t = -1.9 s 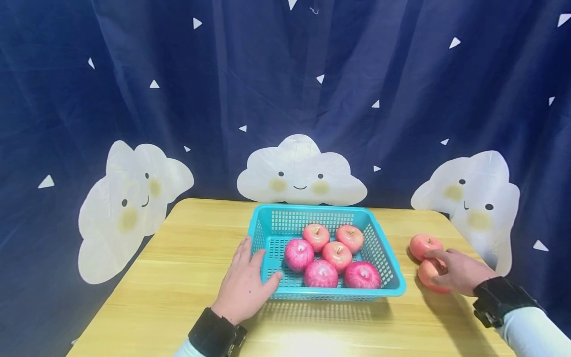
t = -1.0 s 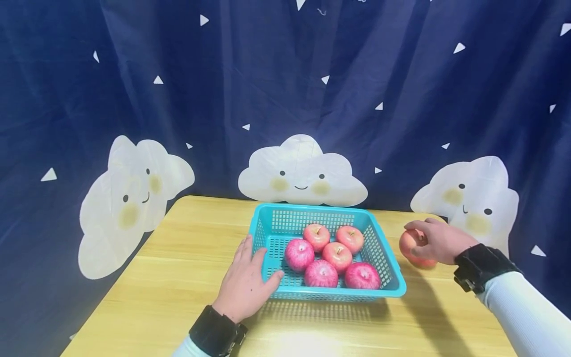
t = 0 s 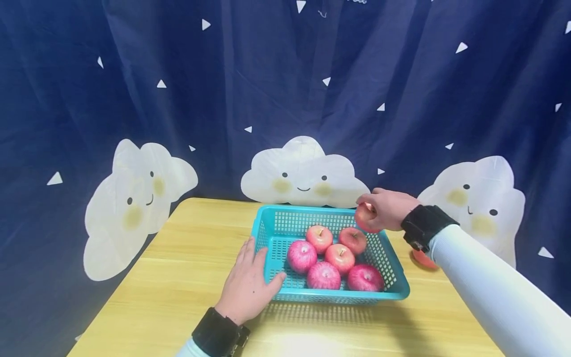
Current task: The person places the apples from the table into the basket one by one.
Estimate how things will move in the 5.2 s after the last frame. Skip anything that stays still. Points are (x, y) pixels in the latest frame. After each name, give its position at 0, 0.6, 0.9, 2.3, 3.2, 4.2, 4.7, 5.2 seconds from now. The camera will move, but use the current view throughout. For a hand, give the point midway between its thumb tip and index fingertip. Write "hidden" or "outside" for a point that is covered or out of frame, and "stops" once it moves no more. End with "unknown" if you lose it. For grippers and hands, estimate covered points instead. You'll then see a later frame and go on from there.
red apple: (368, 217) (327, 216) (310, 219) (280, 235) stops
right hand: (362, 216) (321, 217) (304, 219) (273, 237) (276, 235) (335, 219) (372, 224) (407, 232)

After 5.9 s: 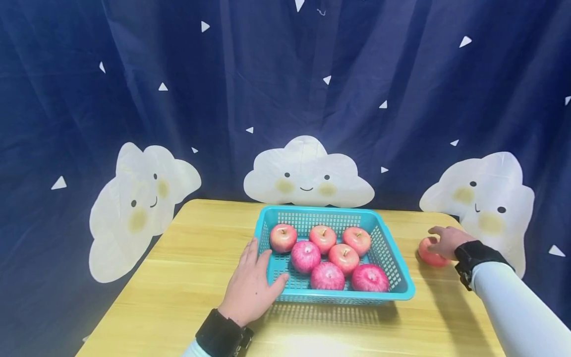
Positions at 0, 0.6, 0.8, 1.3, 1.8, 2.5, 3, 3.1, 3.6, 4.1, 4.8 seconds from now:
red apple: (434, 252) (433, 251) (432, 252) (430, 246) (420, 232) (365, 231) (330, 239) (323, 241) (293, 255) (282, 266) (274, 274)
right hand: (431, 242) (431, 245) (431, 247) (428, 242) (416, 226) (363, 230) (329, 241) (323, 243) (292, 257) (279, 270) (274, 275)

